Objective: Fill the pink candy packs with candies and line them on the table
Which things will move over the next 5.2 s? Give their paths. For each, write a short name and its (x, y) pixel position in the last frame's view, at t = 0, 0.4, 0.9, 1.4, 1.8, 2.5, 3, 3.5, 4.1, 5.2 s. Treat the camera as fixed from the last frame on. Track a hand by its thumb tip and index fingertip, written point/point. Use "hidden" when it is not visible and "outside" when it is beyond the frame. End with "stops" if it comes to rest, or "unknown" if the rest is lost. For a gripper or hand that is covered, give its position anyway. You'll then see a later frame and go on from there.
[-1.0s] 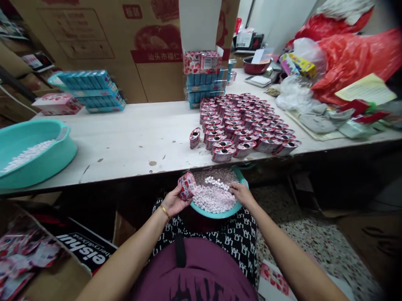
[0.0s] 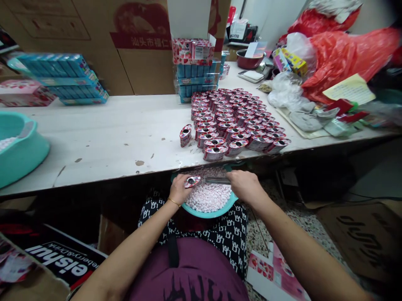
long metal scoop: (216, 180) (208, 187) (208, 180) (206, 179) (219, 183) (213, 187) (212, 181) (215, 179) (222, 188) (211, 193)
pink candy pack: (192, 181) (191, 181) (189, 181) (191, 182) (193, 181) (183, 182) (190, 182) (190, 181) (185, 177) (185, 136)
left hand: (193, 186)/(192, 178) (195, 185)/(189, 179) (190, 187)/(191, 178) (191, 187)/(192, 178) (194, 186)/(192, 177) (186, 186)/(185, 178) (193, 187)/(192, 178) (193, 186)/(191, 178) (181, 181)/(185, 171) (22, 284)/(5, 279)
right hand: (233, 182)/(228, 184) (211, 190)/(208, 190) (220, 182)/(216, 182) (221, 179)/(217, 180) (233, 185)/(228, 184) (224, 190)/(219, 189) (230, 183)/(222, 181) (229, 181)/(223, 178) (233, 191)/(230, 190) (212, 194)/(211, 190)

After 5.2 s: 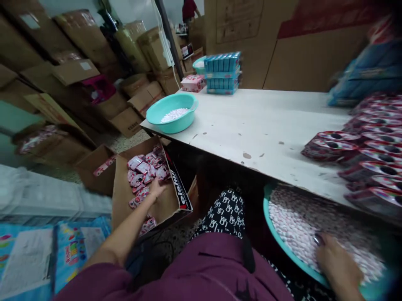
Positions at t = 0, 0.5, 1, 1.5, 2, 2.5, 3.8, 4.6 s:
long metal scoop: (318, 239) (314, 225) (325, 229) (357, 234) (347, 229) (322, 232) (344, 251) (346, 233)
pink candy pack: hidden hidden (234, 194) (294, 204) (303, 212) (299, 204) (291, 198) (299, 206)
right hand: (322, 244)/(320, 236) (329, 239)/(320, 235) (343, 246)/(334, 241) (400, 265)/(375, 250) (394, 252)/(373, 248) (331, 241)/(320, 232) (372, 267)/(353, 258) (391, 265)/(364, 247)

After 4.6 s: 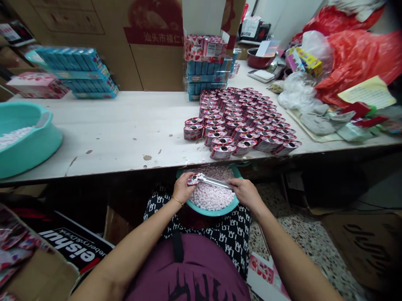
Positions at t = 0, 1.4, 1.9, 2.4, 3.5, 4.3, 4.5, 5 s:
long metal scoop: (215, 181) (216, 192) (214, 190) (211, 186) (215, 180) (213, 179) (211, 178) (217, 177)
pink candy pack: (195, 180) (194, 136) stops
pink candy pack: hidden hidden hidden (104, 222) (199, 181) (189, 180) (193, 180) (193, 180)
left hand: (195, 184)/(196, 176) (26, 292)/(6, 293) unknown
right hand: (231, 186)/(223, 184) (218, 192)/(215, 188) unknown

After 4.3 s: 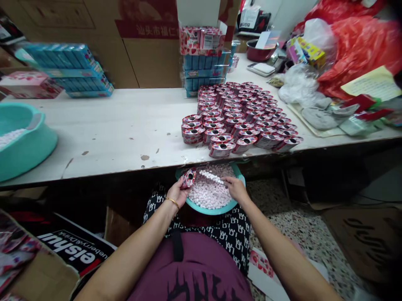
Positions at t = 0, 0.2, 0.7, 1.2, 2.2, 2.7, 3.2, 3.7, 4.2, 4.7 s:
long metal scoop: (213, 177) (211, 177) (216, 176) (219, 190) (222, 189) (223, 192) (216, 188) (209, 183) (218, 177) (217, 175)
pink candy pack: (188, 179) (193, 179) (193, 179) (189, 180) (195, 154) (194, 141) stops
pink candy pack: hidden hidden hidden hidden hidden outside (68, 297) (146, 227) (190, 187) (195, 181)
left hand: (184, 178)/(186, 176) (188, 178)/(190, 176) (187, 179)/(189, 177) (182, 179)/(186, 179) (187, 151)/(190, 150) (131, 152)/(129, 148) unknown
right hand: (224, 182)/(219, 180) (226, 180)/(219, 179) (234, 181)/(227, 181) (229, 191)/(225, 190) (234, 192)/(227, 191) (235, 196)/(229, 194) unknown

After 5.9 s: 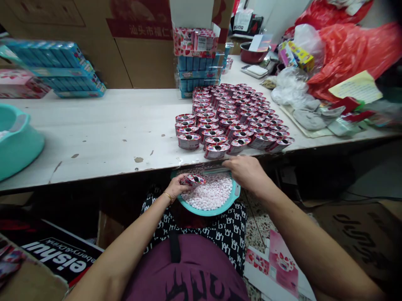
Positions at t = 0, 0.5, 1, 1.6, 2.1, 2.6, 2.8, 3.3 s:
long metal scoop: (218, 170) (214, 186) (204, 178) (216, 192) (210, 182) (206, 181) (210, 178) (218, 174)
pink candy pack: (194, 180) (179, 182) (186, 181) (181, 181) (186, 183) (187, 184) (185, 182) (183, 182)
left hand: (193, 189)/(192, 177) (181, 187)/(176, 179) (190, 186)/(189, 176) (183, 186)/(179, 177) (186, 187)/(184, 178) (190, 187)/(188, 179) (189, 186)/(186, 178) (187, 188)/(181, 177)
right hand: (232, 170)/(228, 173) (215, 187)/(211, 185) (222, 179)/(216, 179) (226, 190)/(221, 191) (226, 184)/(218, 181) (223, 181)/(216, 183) (226, 180)/(218, 178) (233, 178)/(225, 174)

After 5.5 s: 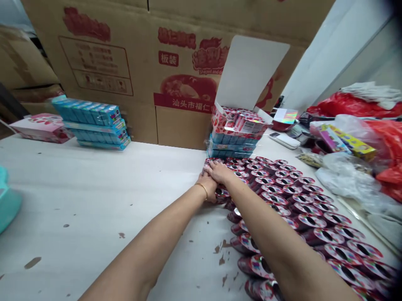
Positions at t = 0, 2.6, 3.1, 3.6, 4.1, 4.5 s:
right hand: (205, 169)/(204, 166) outside outside outside outside outside

